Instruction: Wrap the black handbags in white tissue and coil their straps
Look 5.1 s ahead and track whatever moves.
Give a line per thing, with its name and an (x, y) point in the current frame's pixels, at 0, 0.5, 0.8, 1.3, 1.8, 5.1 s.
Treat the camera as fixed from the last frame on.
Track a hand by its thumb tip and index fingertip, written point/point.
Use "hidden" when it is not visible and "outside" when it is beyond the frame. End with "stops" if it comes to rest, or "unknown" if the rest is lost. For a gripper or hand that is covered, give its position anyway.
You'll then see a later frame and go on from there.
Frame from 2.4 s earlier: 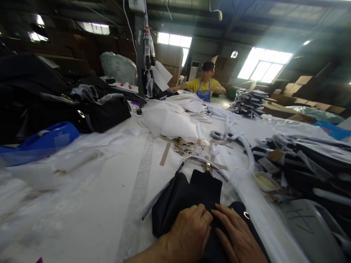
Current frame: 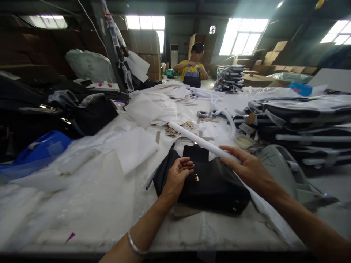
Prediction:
black handbag: (203, 183) (197, 180) (202, 181) (194, 174) (199, 179) (187, 172)
white foam tube: (203, 143) (189, 161) (222, 148) (217, 152) (217, 152) hidden
left hand: (191, 171)/(190, 161) (197, 182)/(203, 183) (199, 185)/(207, 187) (209, 205)/(211, 194) (205, 194)/(208, 175) (207, 194)/(204, 177)
right hand: (221, 158)/(218, 149) (218, 176)/(210, 167) (241, 162)/(236, 155) (211, 185)/(203, 173) (213, 172)/(205, 169) (167, 130)/(170, 131)

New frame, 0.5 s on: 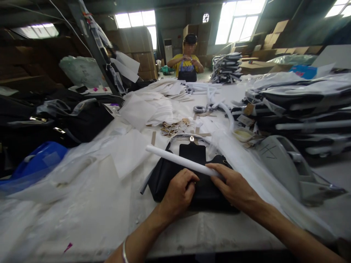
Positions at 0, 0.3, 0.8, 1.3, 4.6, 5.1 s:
black handbag: (192, 181) (197, 181) (188, 175) (194, 180) (183, 172) (197, 187)
white tissue sheet: hidden hidden hidden hidden (143, 134) (162, 148)
white foam tube: (184, 161) (219, 144) (213, 149) (213, 149) hidden hidden
left hand: (192, 182)/(198, 183) (194, 186)/(202, 188) (204, 207)/(206, 195) (201, 195)/(204, 174) (202, 195)/(200, 177) (196, 190)/(192, 178)
right hand: (214, 175)/(206, 166) (238, 158)/(234, 150) (206, 186)/(198, 173) (209, 171)/(200, 168) (160, 130)/(163, 131) unknown

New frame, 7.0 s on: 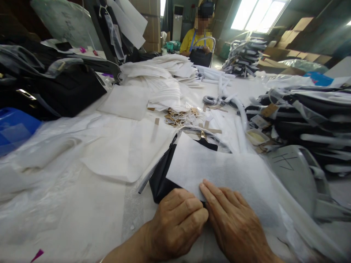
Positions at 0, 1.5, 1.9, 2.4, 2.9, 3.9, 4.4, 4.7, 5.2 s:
white tissue sheet: (219, 175) (224, 172) (223, 175) (221, 174) (220, 174) (226, 175) stops
left hand: (203, 218)/(211, 215) (208, 183)/(204, 187) (208, 196)/(208, 198) (202, 193)/(206, 189) (202, 195)/(202, 202) (197, 199)/(212, 190) (199, 194)/(208, 185) (199, 193)/(208, 185) (199, 195)/(205, 190)
right hand: (214, 207)/(201, 188) (219, 184)/(213, 180) (215, 192)/(208, 187) (209, 194)/(203, 182) (211, 192)/(204, 184) (209, 193)/(202, 182) (209, 192)/(204, 183) (210, 192)/(204, 185) (209, 191)/(207, 196)

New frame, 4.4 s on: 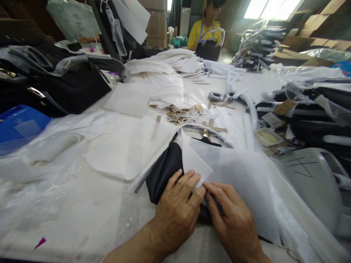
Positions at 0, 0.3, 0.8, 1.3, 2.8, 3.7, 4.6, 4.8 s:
left hand: (196, 198)/(207, 188) (196, 197)/(207, 188) (197, 198)/(204, 193) (198, 200)/(204, 196) (197, 201)/(205, 200) (190, 196)/(203, 188) (194, 201)/(199, 203) (192, 200)/(199, 201)
right hand: (208, 195)/(203, 186) (209, 196)/(203, 188) (208, 194)/(206, 199) (208, 195)/(206, 200) (210, 194)/(207, 192) (205, 185)/(201, 187) (210, 193)/(204, 194) (209, 193)/(203, 193)

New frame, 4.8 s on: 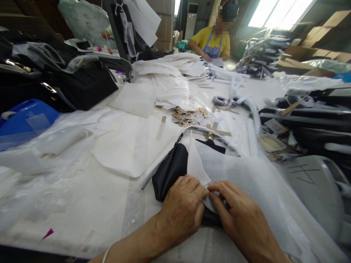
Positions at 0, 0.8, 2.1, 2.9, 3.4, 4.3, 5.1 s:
black handbag: (199, 188) (199, 188) (199, 188) (199, 188) (206, 193) (200, 198) (204, 199)
white tissue sheet: (230, 179) (230, 178) (232, 181) (226, 182) (228, 184) (206, 181) (205, 181)
left hand: (198, 200)/(205, 201) (203, 198)/(210, 191) (200, 202)/(207, 198) (213, 198)/(216, 180) (212, 192)/(212, 184) (202, 239)/(208, 205) (210, 248)/(210, 194)
right hand: (214, 194)/(208, 193) (214, 186)/(205, 183) (210, 194)/(203, 190) (203, 210)/(201, 198) (201, 222)/(204, 198) (222, 203)/(215, 187) (218, 228)/(205, 197)

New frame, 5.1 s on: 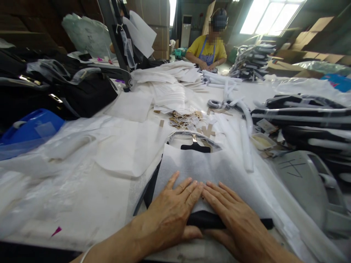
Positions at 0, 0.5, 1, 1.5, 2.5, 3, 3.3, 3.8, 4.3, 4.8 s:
white tissue sheet: (200, 177) (200, 179) (200, 182) (202, 181) (203, 184) stops
left hand: (205, 236)/(204, 188) (208, 238)/(205, 191) (187, 181)/(191, 178) (198, 198)/(200, 184) (198, 201)/(199, 184) (199, 199)/(201, 183) (199, 198)/(201, 183) (199, 196)/(201, 182) (200, 196)/(201, 175) (199, 197)/(201, 178)
right hand: (213, 220)/(200, 191) (189, 171)/(186, 163) (195, 166)/(192, 156) (203, 140)/(200, 134) (204, 156)/(207, 144) (211, 151)/(209, 147) (210, 153)/(209, 148) (212, 155)/(210, 153) (209, 155)/(208, 150) (195, 165)/(187, 163)

